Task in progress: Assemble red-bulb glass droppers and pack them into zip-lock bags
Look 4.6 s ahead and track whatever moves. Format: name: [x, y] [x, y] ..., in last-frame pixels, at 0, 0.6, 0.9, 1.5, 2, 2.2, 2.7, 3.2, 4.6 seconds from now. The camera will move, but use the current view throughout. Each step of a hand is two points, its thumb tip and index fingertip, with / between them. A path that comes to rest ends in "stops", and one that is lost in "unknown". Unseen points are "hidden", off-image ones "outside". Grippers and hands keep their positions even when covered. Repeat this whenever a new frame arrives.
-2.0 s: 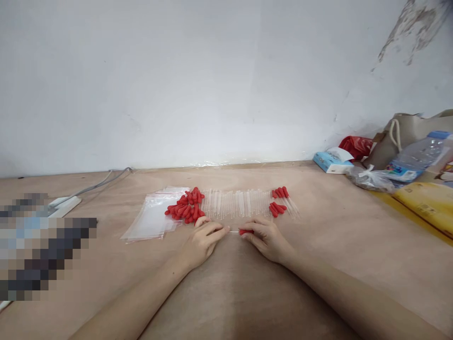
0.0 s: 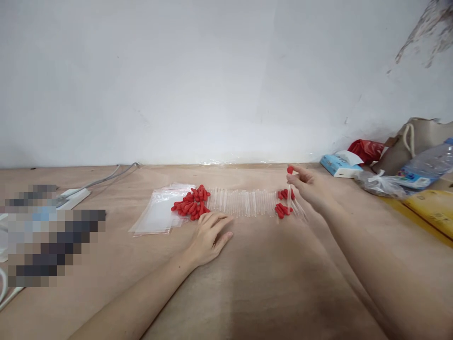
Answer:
red rubber bulb: [291, 170] [282, 195] hidden hidden hidden hidden hidden hidden hidden
clear glass dropper tube: [290, 192] [295, 209] hidden hidden hidden hidden hidden hidden hidden
red rubber bulb: hidden hidden hidden [281, 193] [283, 178] [285, 174] [249, 228] [250, 232] [249, 235]
clear glass dropper tube: hidden hidden hidden hidden hidden [246, 191] [232, 227] [234, 232] [234, 235]
left hand: [230, 234]/[234, 221] [229, 235]/[235, 230] [228, 232]/[232, 230] [244, 201]/[239, 203] [248, 197]/[240, 196] [247, 194]/[241, 195] [224, 233]/[230, 230] [224, 233]/[234, 230] [231, 240]/[241, 234]
right hand: [287, 177]/[285, 169] [286, 192]/[286, 191] [282, 195]/[282, 198] [282, 192]/[283, 198] [284, 180]/[286, 181] [285, 179]/[287, 172] [250, 234]/[243, 231] [248, 236]/[243, 233] [245, 240]/[238, 237]

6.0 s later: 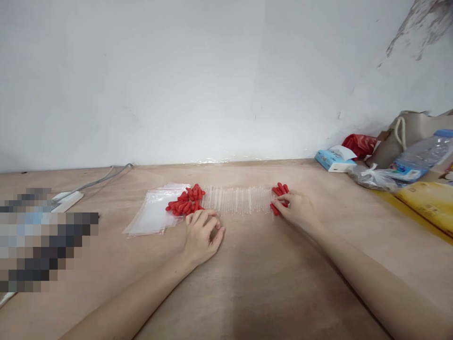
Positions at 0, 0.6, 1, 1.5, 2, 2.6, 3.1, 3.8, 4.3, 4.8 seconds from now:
red rubber bulb: hidden [282, 201] [282, 197] [248, 226] [249, 230] [246, 237] [242, 234] [300, 170] [290, 182] hidden
clear glass dropper tube: hidden hidden [240, 193] [231, 226] [233, 230] [233, 236] [231, 233] [301, 193] [298, 200] hidden
left hand: [221, 226]/[219, 229] [239, 196]/[232, 197] [235, 196]/[232, 197] [222, 230]/[229, 227] [218, 232]/[233, 228] [221, 235]/[236, 232] [224, 235]/[235, 232] [226, 232]/[231, 226] [226, 232]/[230, 230] [220, 220]/[218, 219]
right hand: [277, 201]/[277, 205] [278, 199]/[279, 204] [276, 197]/[275, 193] [248, 229]/[240, 226] [247, 234]/[241, 232] [246, 241]/[239, 239] [243, 238]/[235, 234] [297, 169]/[295, 163] [286, 180]/[288, 178] [274, 200]/[280, 202]

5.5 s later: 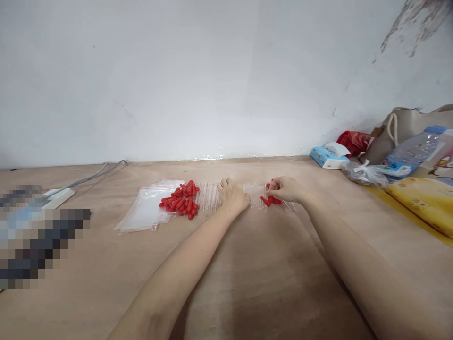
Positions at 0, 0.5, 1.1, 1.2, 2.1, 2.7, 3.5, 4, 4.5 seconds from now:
red rubber bulb: [271, 186] [272, 188] [241, 219] [240, 221] [238, 230] [237, 232] [280, 168] [275, 182] hidden
clear glass dropper tube: hidden [236, 185] [221, 220] [223, 222] [225, 229] [224, 231] [273, 189] [284, 199] hidden
left hand: [248, 192]/[239, 193] [233, 189]/[230, 193] [214, 224]/[219, 221] [214, 226]/[220, 222] [213, 231]/[226, 227] [217, 234]/[228, 231] [218, 229]/[221, 215] [217, 230]/[222, 225] [215, 222]/[215, 219]
right hand: [269, 195]/[272, 195] [269, 184]/[272, 186] [240, 223]/[232, 219] [238, 224]/[230, 220] [237, 233]/[231, 233] [234, 236]/[231, 235] [277, 166]/[279, 164] [269, 182]/[269, 177] [266, 200]/[264, 199]

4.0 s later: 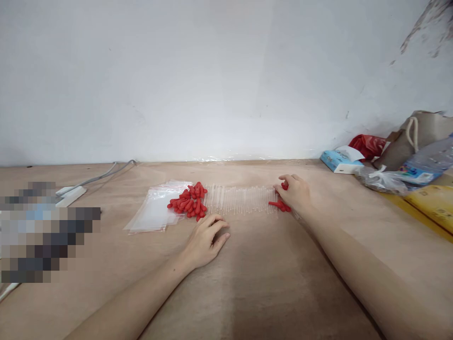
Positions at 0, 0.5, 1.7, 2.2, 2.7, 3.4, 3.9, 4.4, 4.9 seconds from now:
red rubber bulb: [273, 204] [275, 202] [281, 192] [245, 222] [247, 229] [247, 234] [277, 188] [285, 180] hidden
clear glass dropper tube: hidden hidden [226, 216] [230, 222] [233, 230] [233, 234] [251, 198] [294, 198] hidden
left hand: [227, 233]/[231, 229] [224, 225]/[224, 221] [219, 219]/[220, 219] [222, 225]/[227, 224] [223, 231]/[233, 228] [227, 236]/[236, 232] [222, 224]/[223, 207] [226, 229]/[229, 223] [226, 228]/[227, 225]
right hand: [278, 185]/[279, 180] [275, 204]/[273, 203] [277, 190]/[279, 187] [244, 226]/[237, 222] [245, 233]/[241, 232] [243, 239]/[239, 236] [269, 189]/[270, 183] [282, 183]/[283, 181] [280, 195]/[286, 200]

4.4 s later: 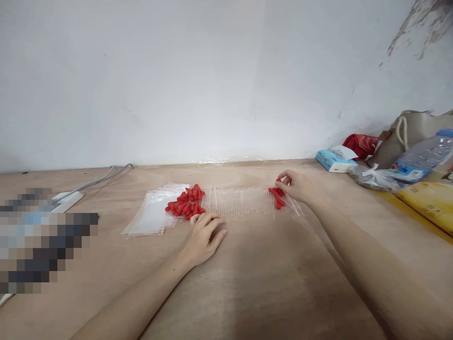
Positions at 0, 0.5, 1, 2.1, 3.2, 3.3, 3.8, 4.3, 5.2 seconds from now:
red rubber bulb: [278, 205] [278, 205] [281, 201] [244, 224] [242, 233] [242, 234] [241, 227] [286, 171] hidden
clear glass dropper tube: hidden hidden hidden [225, 225] [230, 233] [230, 233] [228, 230] [294, 192] hidden
left hand: [224, 231]/[226, 224] [224, 230]/[225, 226] [218, 195]/[215, 194] [216, 229]/[222, 227] [219, 234]/[230, 232] [219, 235]/[231, 233] [225, 235]/[232, 228] [223, 232]/[227, 221] [222, 232]/[224, 232]
right hand: [278, 183]/[279, 181] [277, 196]/[283, 200] [282, 197]/[283, 204] [243, 226]/[239, 225] [241, 237]/[235, 235] [240, 238]/[233, 235] [239, 231]/[231, 227] [281, 173]/[283, 173] [281, 203]/[288, 210]

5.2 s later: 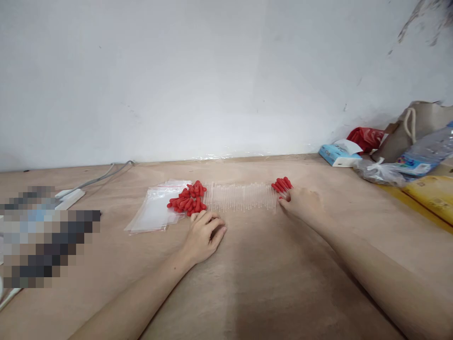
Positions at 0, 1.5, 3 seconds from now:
red rubber bulb: [285, 198] [249, 218] [245, 223]
left hand: [224, 228]/[226, 227] [221, 223]/[225, 222] [225, 228]/[234, 224]
right hand: [283, 198]/[290, 205] [248, 223]/[244, 222] [244, 227]/[236, 226]

